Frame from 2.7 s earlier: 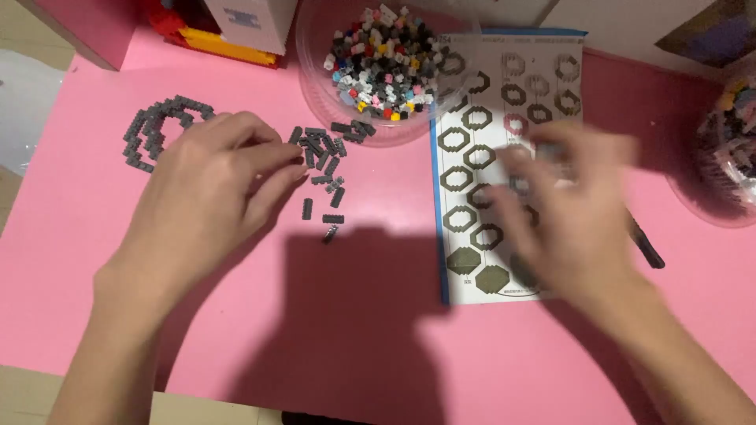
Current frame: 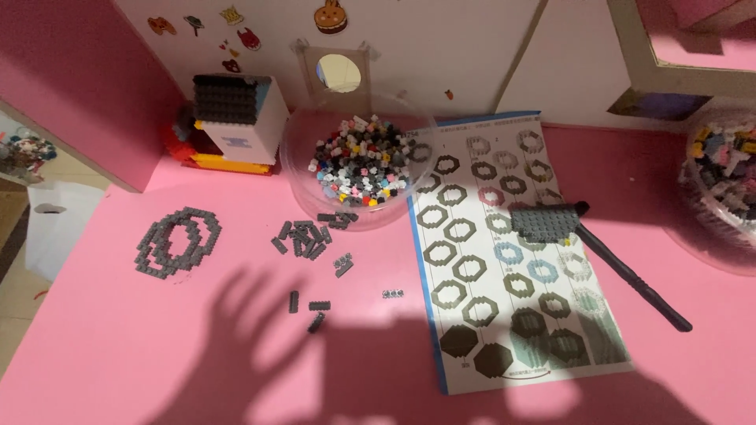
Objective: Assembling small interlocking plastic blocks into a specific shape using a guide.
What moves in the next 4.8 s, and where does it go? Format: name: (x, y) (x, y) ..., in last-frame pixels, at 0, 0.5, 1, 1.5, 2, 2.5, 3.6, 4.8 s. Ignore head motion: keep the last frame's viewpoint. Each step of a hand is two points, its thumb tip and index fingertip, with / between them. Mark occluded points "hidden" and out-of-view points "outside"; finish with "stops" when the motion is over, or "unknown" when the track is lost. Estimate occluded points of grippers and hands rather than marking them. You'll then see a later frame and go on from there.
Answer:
dark gray narrow brick: (393, 294) (393, 294) (393, 294) (389, 298) (479, 294) (496, 301) stops
dark gray narrow brick: (320, 306) (320, 306) (320, 306) (320, 306) (326, 304) (426, 304) (484, 316) (463, 273)
left hand: (311, 357)/(318, 318) outside/(323, 330) (299, 402)/(306, 313) (326, 303)/(319, 305) (310, 301)/(307, 317) (413, 299)/(413, 310) (477, 318)/(467, 315) (441, 259)/(439, 276)

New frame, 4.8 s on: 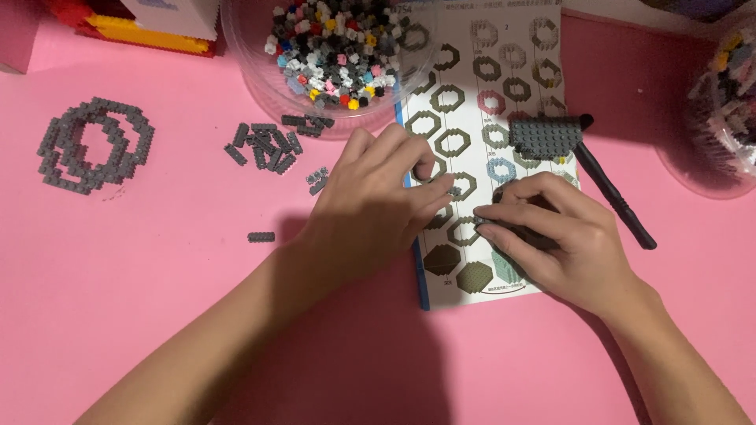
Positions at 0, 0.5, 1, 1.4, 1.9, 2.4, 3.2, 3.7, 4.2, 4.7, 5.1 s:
dark gray narrow brick: (478, 221) (472, 215) (468, 215) (468, 216) (463, 215) (468, 220) (476, 226) (474, 224) (470, 225) (465, 226) (464, 228)
dark gray narrow brick: (455, 190) (462, 217) hidden hidden hidden (461, 214) (457, 226) (459, 226) (457, 227) stops
left hand: (432, 174)/(427, 193) (459, 213)/(431, 230) (451, 211)/(430, 232) (453, 206)/(429, 231) (453, 211)/(430, 236) (438, 207)/(419, 225) (444, 221)/(425, 233) (446, 218)/(423, 233) (438, 220)/(415, 244) (429, 213)/(412, 248) (419, 211)/(412, 247)
right hand: (485, 226)/(479, 210) (483, 220)/(476, 205) (481, 218)/(474, 206) (480, 219)/(475, 205) (472, 231)/(469, 211) (457, 255)/(453, 248) (492, 230)/(488, 217) (490, 227)/(482, 214) (493, 237)/(483, 217) (505, 233)/(482, 220) (487, 238)/(478, 222)

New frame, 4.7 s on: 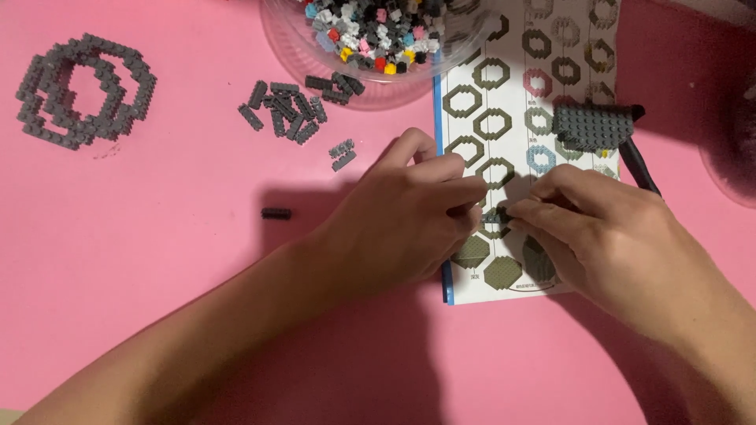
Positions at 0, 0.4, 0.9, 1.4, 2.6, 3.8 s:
dark gray narrow brick: (502, 215) (501, 218) (513, 219) (502, 219) hidden (548, 180)
dark gray narrow brick: (489, 218) (487, 218) (493, 216) (489, 219) hidden (531, 198)
dark gray narrow brick: (341, 148) (341, 148) (341, 148) (341, 148) (389, 160) (555, 206)
left hand: (461, 197)/(438, 235) (450, 194)/(439, 233) (473, 202)/(451, 226) (455, 202)/(446, 232) (494, 267)/(504, 254) (527, 216)/(529, 188)
right hand: (538, 225)/(515, 209) (520, 230)/(511, 212) (517, 227)/(515, 208) (517, 222)/(525, 215) (375, 163)/(370, 161) (553, 224)/(558, 199)

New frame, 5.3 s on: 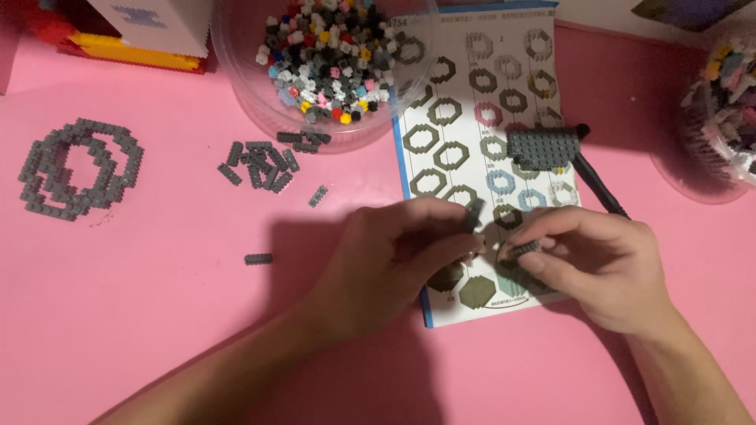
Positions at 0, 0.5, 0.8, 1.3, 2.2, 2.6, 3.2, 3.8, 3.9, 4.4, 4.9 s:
dark gray narrow brick: (475, 210) (479, 232) (479, 239) (480, 243) stops
dark gray narrow brick: (469, 227) (474, 248) (474, 256) hidden hidden hidden hidden hidden hidden hidden hidden
dark gray narrow brick: hidden (463, 281) (463, 288) (462, 291) stops
dark gray narrow brick: (523, 249) (497, 230) (494, 240) stops
left hand: (471, 244)/(470, 232) (483, 268)/(485, 255) (486, 275)/(479, 272) (485, 275)/(475, 276) (485, 278)/(480, 276) (485, 279)/(483, 277) (486, 275)/(476, 285) (486, 276)/(484, 275) (486, 275)/(486, 275) (485, 276)/(475, 286) (486, 274)/(467, 291)
right hand: (523, 258)/(520, 243) (502, 238)/(491, 236) (500, 249)/(491, 250) (498, 247)/(486, 243) (498, 250)/(486, 257) (497, 250)/(487, 257) (501, 249)/(494, 254) stops

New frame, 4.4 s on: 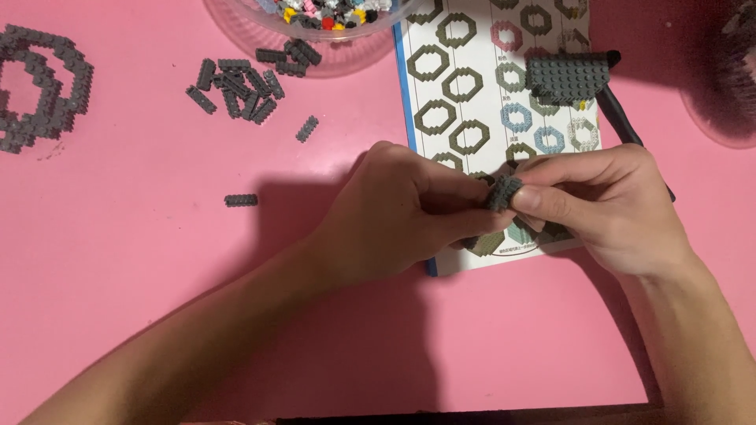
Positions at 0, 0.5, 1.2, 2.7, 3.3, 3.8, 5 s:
left hand: (503, 219)/(490, 232) (504, 217)/(481, 237) (499, 216)/(488, 233) (499, 227)/(480, 227) (500, 217)/(503, 226) (487, 211)/(477, 232) (483, 209)/(463, 232)
right hand: (516, 196)/(505, 202) (516, 194)/(510, 205) (514, 195)/(513, 199) (514, 194)/(509, 191) (513, 191)/(510, 187) (511, 195)/(506, 189) (507, 198)/(502, 193)

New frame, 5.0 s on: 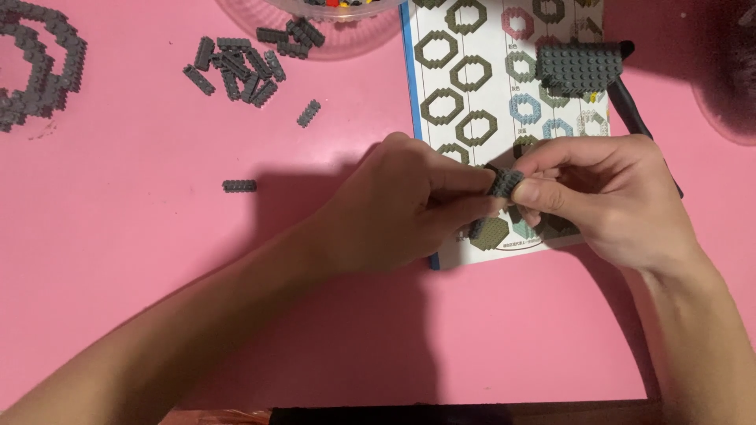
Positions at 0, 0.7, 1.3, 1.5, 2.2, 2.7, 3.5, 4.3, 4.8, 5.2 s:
dark gray narrow brick: (502, 182) (502, 181) (510, 174) (509, 162) (506, 148) (542, 272) (541, 128) (517, 145) (508, 141) (523, 164)
dark gray narrow brick: hidden (486, 213) (492, 197) (495, 191) (502, 173) (511, 152) (524, 121) (509, 130) (509, 139) (509, 146)
dark gray narrow brick: (476, 229) (478, 230) (487, 223) (490, 221) (495, 210) (494, 164) (492, 91) (496, 111) (490, 109) hidden
dark gray narrow brick: (513, 183) (512, 183) (519, 173) (520, 162) (517, 150) (550, 274) (552, 121) (524, 140) (517, 136) (530, 158)
dark gray narrow brick: (308, 113) (308, 113) (308, 113) (308, 113) (308, 113) (308, 113) (559, 125) (531, 134) (520, 133) (523, 138)
left hand: (491, 200)/(469, 223) (490, 191)/(464, 222) (505, 209)/(501, 213) (508, 199)/(509, 199) (508, 187)/(501, 156) (519, 295)/(556, 255) (518, 105)/(519, 108) (517, 121)/(524, 137) (516, 113)/(518, 126) (515, 114)/(526, 143)
right hand: (514, 190)/(509, 186) (513, 188)/(509, 182) (521, 183)/(529, 184) (530, 183)/(526, 173) (530, 176)/(529, 120) (440, 110)/(424, 89) (562, 134)/(566, 121) (524, 160)/(531, 145) (518, 149)/(522, 135) (530, 150)/(530, 134)

